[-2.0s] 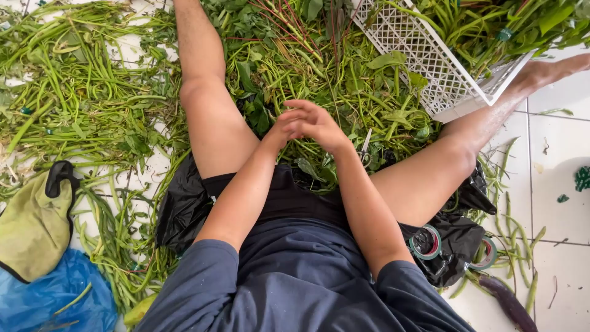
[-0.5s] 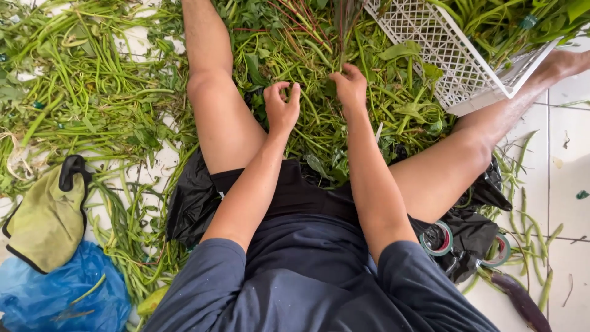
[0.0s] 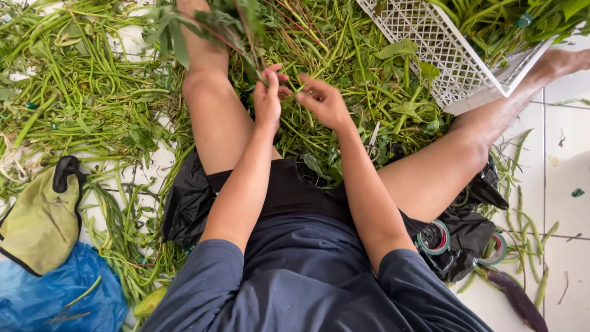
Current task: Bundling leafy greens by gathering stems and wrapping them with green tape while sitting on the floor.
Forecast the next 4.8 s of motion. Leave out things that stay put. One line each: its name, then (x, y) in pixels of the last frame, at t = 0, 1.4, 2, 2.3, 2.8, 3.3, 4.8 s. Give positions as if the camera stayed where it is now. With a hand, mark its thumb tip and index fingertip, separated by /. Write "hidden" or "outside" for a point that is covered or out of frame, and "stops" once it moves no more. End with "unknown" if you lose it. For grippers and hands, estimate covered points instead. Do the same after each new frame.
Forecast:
bunch of red-stemmed leafy greens: (230, 32) (228, 41) (237, 43) (244, 43) (252, 50) (261, 51) (266, 53)
yellowish bare stalk: hidden (287, 57) (290, 67) (309, 72) (294, 84) (293, 70) (295, 72)
left hand: (269, 72)/(279, 68) (280, 84)/(281, 87) (283, 86)/(282, 89) (291, 81)/(295, 88) (295, 89)/(294, 89) (298, 92)/(294, 80) (297, 93)/(297, 95)
right hand: (298, 96)/(303, 91) (302, 90)/(310, 83) (315, 93)/(317, 94) (336, 92)/(332, 92) (320, 128)/(316, 130) (334, 86)/(333, 84) (311, 105)/(306, 97)

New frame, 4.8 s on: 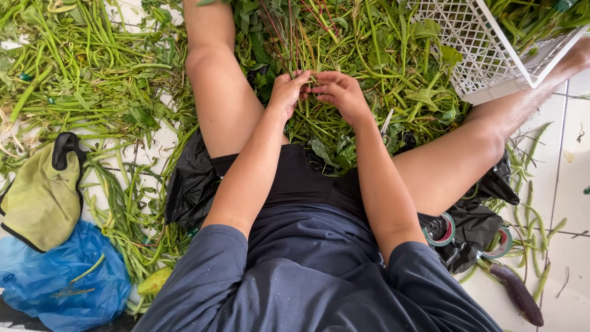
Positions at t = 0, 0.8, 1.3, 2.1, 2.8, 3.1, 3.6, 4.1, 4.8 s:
bunch of red-stemmed leafy greens: (277, 26) (273, 18) (267, 11) (278, 6) (263, 4) outside (224, 19) (263, 30) (288, 30)
yellowish bare stalk: (307, 48) (322, 61) (384, 37) (528, 32) (62, 110) stops
left hand: (309, 72)/(308, 74) (299, 79)/(301, 76) (293, 64)/(300, 73) (304, 75)/(306, 74) (292, 77)/(286, 68) (279, 53)/(283, 66) (271, 56)/(272, 58) (285, 51)/(295, 64) (312, 73)/(308, 75)
right hand: (323, 85)/(318, 77) (343, 92)/(333, 85) (378, 82)/(376, 64) (530, 45)/(535, 49) (290, 40)/(289, 36) (332, 22)/(339, 11) (315, 35)/(313, 36) (286, 81)/(286, 78) (348, 72)/(361, 63)

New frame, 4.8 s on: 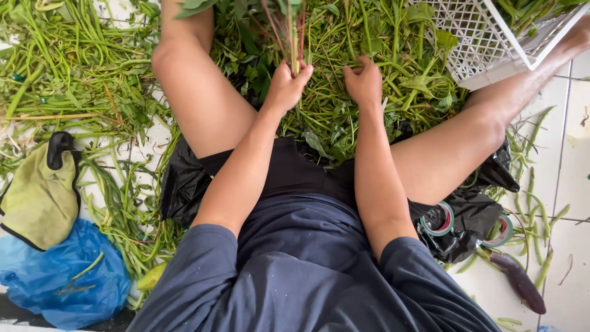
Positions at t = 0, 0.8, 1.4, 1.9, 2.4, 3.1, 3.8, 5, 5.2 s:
bunch of red-stemmed leafy greens: (284, 23) (296, 24) (337, 24) (350, 18) (322, 58) (316, 59) (316, 32) (339, 17) (334, 17)
green tape roll with pink core: (437, 219) (437, 219) (437, 219) (437, 219) (437, 219) (437, 219) (437, 219) (449, 218) (511, 193)
left hand: (310, 68)/(306, 71) (302, 54)/(301, 80) (330, 82)/(329, 82) (325, 82)/(321, 95) (312, 71)/(308, 84) (312, 53)/(306, 67) (334, 54)/(332, 68) (349, 70)/(337, 88) (329, 70)/(331, 81)
right hand: (348, 66)/(362, 56) (358, 47)/(369, 28) (345, 50)/(377, 30) (301, 78)/(318, 59) (301, 91)/(314, 69) (331, 112)/(340, 83) (499, 240)/(505, 238) (453, 198)/(451, 197) (543, 183)/(544, 184)

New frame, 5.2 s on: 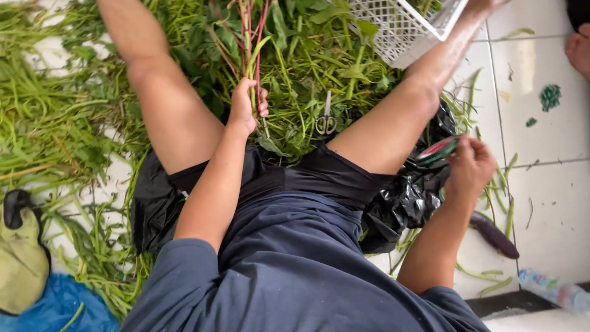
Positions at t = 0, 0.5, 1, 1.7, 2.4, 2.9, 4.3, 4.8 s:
bunch of red-stemmed leafy greens: (244, 32) (246, 45) (273, 46) (287, 30) (294, 32) (298, 34) (291, 51) (292, 52)
green tape roll with pink core: (439, 152) (289, 115) (279, 116) (282, 109) (285, 109) (285, 109) (285, 113) (286, 113)
left hand: (254, 79)/(259, 89) (239, 79)/(258, 82) (268, 92)/(272, 80) (275, 95)/(274, 72) (279, 109)/(270, 74) (279, 102)/(274, 77) (273, 98)/(266, 79) (272, 96)/(269, 76)
right hand: (461, 137)/(462, 138) (289, 97)/(285, 95) (276, 103)/(273, 102) (280, 95)/(278, 94) (280, 94)/(277, 96) (284, 93)/(280, 92) (287, 114)/(288, 89) (279, 102)/(285, 108)

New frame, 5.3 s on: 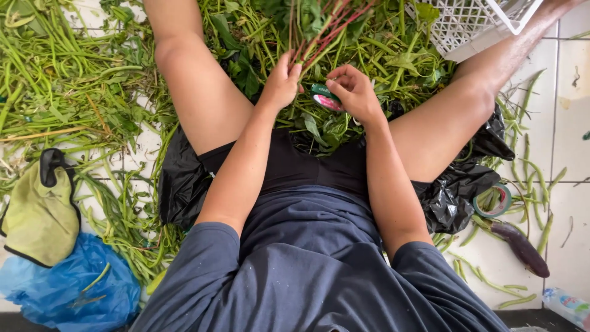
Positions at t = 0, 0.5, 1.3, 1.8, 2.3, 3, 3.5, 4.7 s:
bunch of red-stemmed leafy greens: (318, 23) (334, 30) (334, 36) (339, 31) (325, 26) (353, 21) (354, 23) (348, 35)
left hand: (298, 67)/(297, 53) (311, 85)/(315, 78) (319, 81)/(312, 95) (314, 78)/(305, 78) (311, 69)/(310, 83) (330, 79)/(325, 100) (323, 91)/(322, 79) (329, 91)/(310, 97)
right hand: (330, 85)/(330, 79) (329, 89)/(334, 76) (322, 92)/(328, 77) (323, 90)/(330, 75) (324, 85)/(330, 78) (327, 72)/(325, 90) (337, 69)/(333, 80) (335, 70)/(336, 87)

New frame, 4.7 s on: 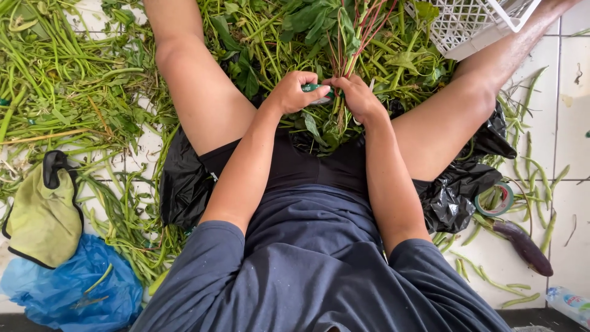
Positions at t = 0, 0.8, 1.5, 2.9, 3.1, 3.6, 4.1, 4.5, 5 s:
bunch of red-stemmed leafy greens: (346, 35) (342, 28) (325, 27) (360, 30) (361, 29) (353, 28) (352, 25) (348, 26) (353, 34)
green tape roll with pink core: (316, 92) (319, 96) (315, 95) (331, 108) (329, 107) (330, 107) (326, 105) (326, 107) (322, 117)
left hand: (328, 91)/(309, 97) (323, 96)/(312, 104) (335, 96)/(314, 109) (342, 111)/(317, 118) (341, 110)/(316, 116) (340, 111)/(316, 118) (341, 108)/(316, 114) (341, 111)/(315, 115) (341, 111)/(320, 120)
right hand: (333, 70)/(335, 87) (325, 85)/(329, 87) (331, 83)/(326, 80) (335, 66)/(338, 75) (337, 66)/(337, 73) (344, 76)/(340, 68) (343, 77)/(346, 69) (336, 80)/(341, 77) (349, 94)/(340, 72)

